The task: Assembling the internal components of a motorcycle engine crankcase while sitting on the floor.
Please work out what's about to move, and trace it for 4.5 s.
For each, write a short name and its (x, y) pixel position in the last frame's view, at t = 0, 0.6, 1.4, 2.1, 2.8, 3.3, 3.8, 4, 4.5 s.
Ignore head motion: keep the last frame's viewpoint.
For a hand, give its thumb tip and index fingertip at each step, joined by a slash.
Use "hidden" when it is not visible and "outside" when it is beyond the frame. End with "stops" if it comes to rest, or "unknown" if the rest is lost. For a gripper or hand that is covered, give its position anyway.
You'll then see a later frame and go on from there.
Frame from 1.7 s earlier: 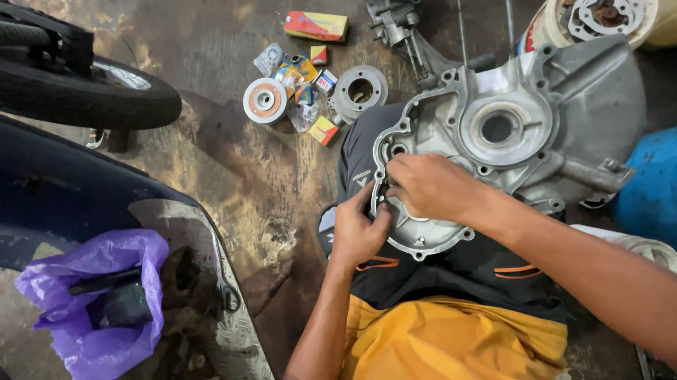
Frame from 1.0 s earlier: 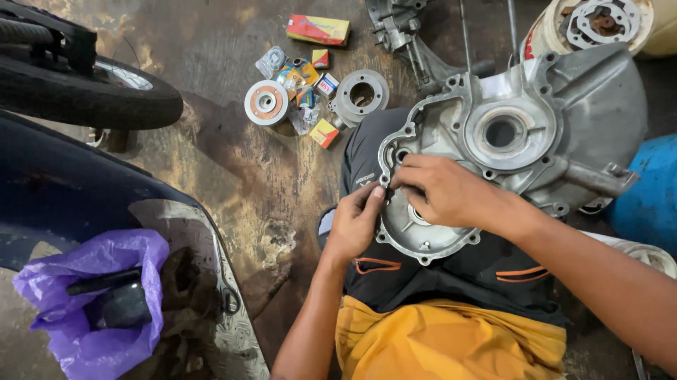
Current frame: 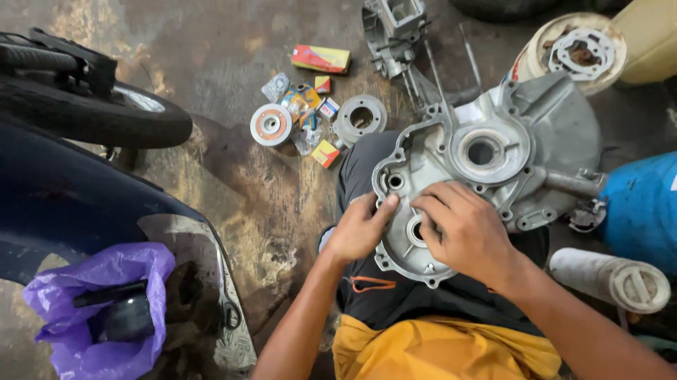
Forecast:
large silver aluminium crankcase half: (483, 177) (442, 134) (442, 138) (449, 132) (455, 133) (464, 137) (466, 127) (462, 130) (457, 130)
left hand: (396, 203)/(389, 217) (386, 203)/(392, 204) (407, 231)/(406, 235) (400, 223)/(403, 219) (393, 219)/(397, 217) (394, 219)/(396, 215) (394, 216)/(394, 216) (398, 222)/(397, 218) (395, 230)/(400, 206)
right hand: (422, 211)/(416, 207) (410, 214)/(410, 209) (409, 223)/(412, 226) (404, 213)/(410, 217) (406, 217)/(410, 220) (406, 218)/(414, 220) (409, 212)/(413, 212) stops

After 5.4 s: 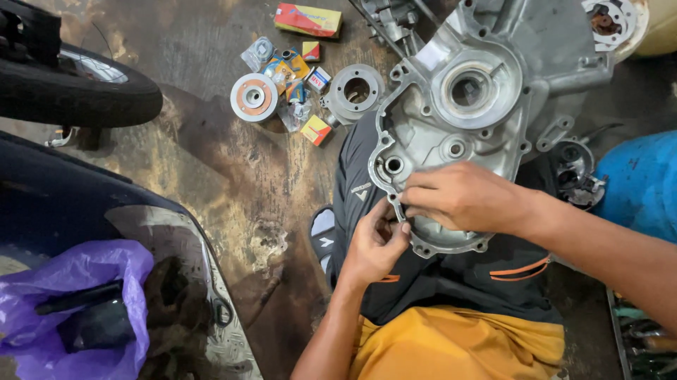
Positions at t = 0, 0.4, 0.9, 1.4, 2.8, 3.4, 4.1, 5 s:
large silver aluminium crankcase half: (475, 119) (474, 120) (471, 116) (493, 169) (508, 177) (506, 177) (508, 177) (511, 180)
left hand: (403, 227)/(405, 203) (401, 227)/(403, 211) (405, 217)/(396, 193) (370, 201)/(367, 191) (395, 159)/(396, 143) stops
right hand: (407, 211)/(410, 206) (409, 199)/(416, 203) (402, 197)/(411, 193) (394, 178)/(376, 143) (401, 145)/(410, 127) (400, 141)/(412, 125) (396, 142)/(401, 123) (406, 139)/(404, 125)

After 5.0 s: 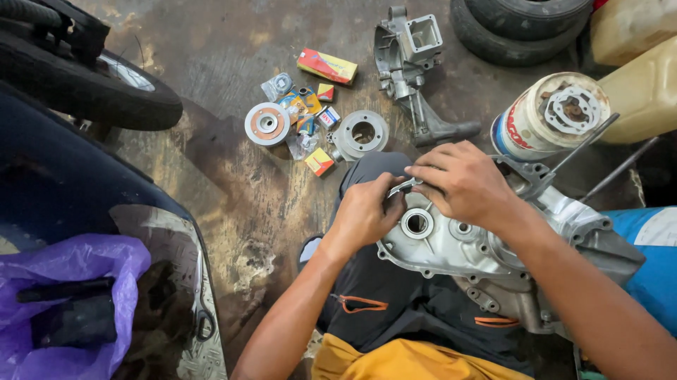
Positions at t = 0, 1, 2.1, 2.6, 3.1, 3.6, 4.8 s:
large silver aluminium crankcase half: (504, 236) (505, 238) (509, 244) (510, 245) (511, 247) (510, 246) (506, 259)
right hand: (412, 185)/(413, 171) (411, 186)/(413, 172) (418, 194)/(418, 169) (409, 196)/(424, 180) (411, 197)/(427, 184) (415, 199)/(426, 183) (430, 187)/(419, 167)

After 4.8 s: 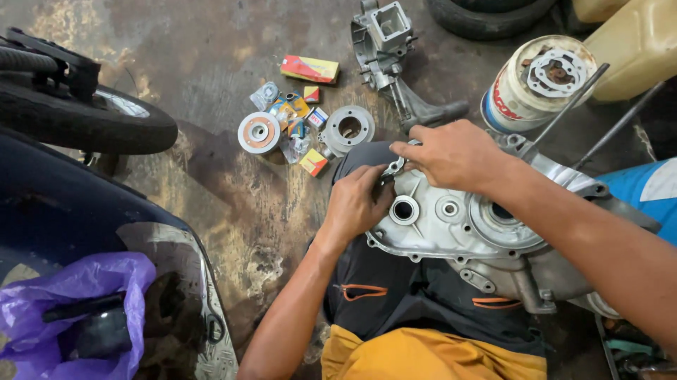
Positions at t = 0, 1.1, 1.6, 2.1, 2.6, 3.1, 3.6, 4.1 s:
large silver aluminium crankcase half: (493, 225) (499, 207) (498, 198) (458, 233) (458, 238) stops
left hand: (391, 189)/(389, 168) (346, 144)/(356, 146) (345, 140)/(355, 144) (350, 163)/(365, 142) (378, 169)/(377, 153) (382, 159)/(384, 158) (400, 149)/(390, 168) (386, 160)/(366, 183)
right hand: (411, 166)/(399, 148) (408, 146)/(395, 133) (409, 142)/(398, 130) (413, 151)/(405, 127) (410, 158)/(401, 149) (403, 175)/(392, 159) (400, 191)/(398, 169) (452, 174)/(457, 152)

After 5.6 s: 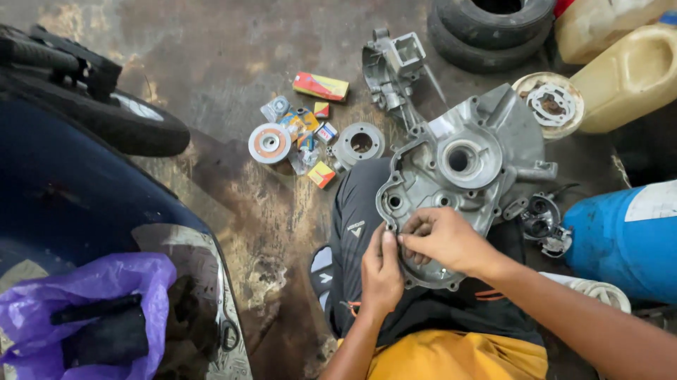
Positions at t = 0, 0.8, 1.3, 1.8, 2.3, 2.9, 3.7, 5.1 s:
large silver aluminium crankcase half: (462, 183) (470, 177) (476, 172) (477, 173) stops
left hand: (388, 237)/(395, 222) (404, 243)/(402, 222) (399, 239)/(397, 215) (398, 232)/(399, 211) (399, 229)/(398, 211) (398, 226)/(399, 209) (401, 245)/(400, 219) (401, 236)/(399, 218)
right hand: (406, 241)/(405, 237) (414, 240)/(422, 249) (410, 235)/(410, 241) (410, 232)/(408, 238) (408, 228)/(411, 235) (406, 225)/(409, 231) (410, 234)/(412, 239) (408, 230)/(414, 235)

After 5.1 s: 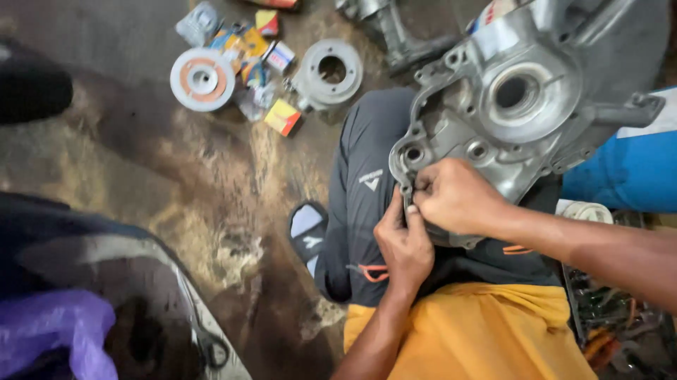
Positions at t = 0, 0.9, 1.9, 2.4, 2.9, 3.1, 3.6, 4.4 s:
large silver aluminium crankcase half: (512, 121) (514, 123) (518, 132) (519, 132) (513, 133) (517, 133) (527, 138) (521, 142)
left hand: (414, 210)/(406, 185) (422, 211)/(405, 181) (404, 202)/(393, 185) (405, 208)/(397, 185) (395, 210)/(387, 188) (394, 210)/(387, 188) (381, 193)/(382, 176) (388, 195)/(395, 194)
right hand: (418, 199)/(422, 201) (424, 200)/(423, 205) (463, 203)/(448, 194) (468, 200)/(453, 192) (470, 196)/(454, 192) (475, 204)/(464, 198) (498, 274)/(507, 224) (494, 249)/(501, 226)

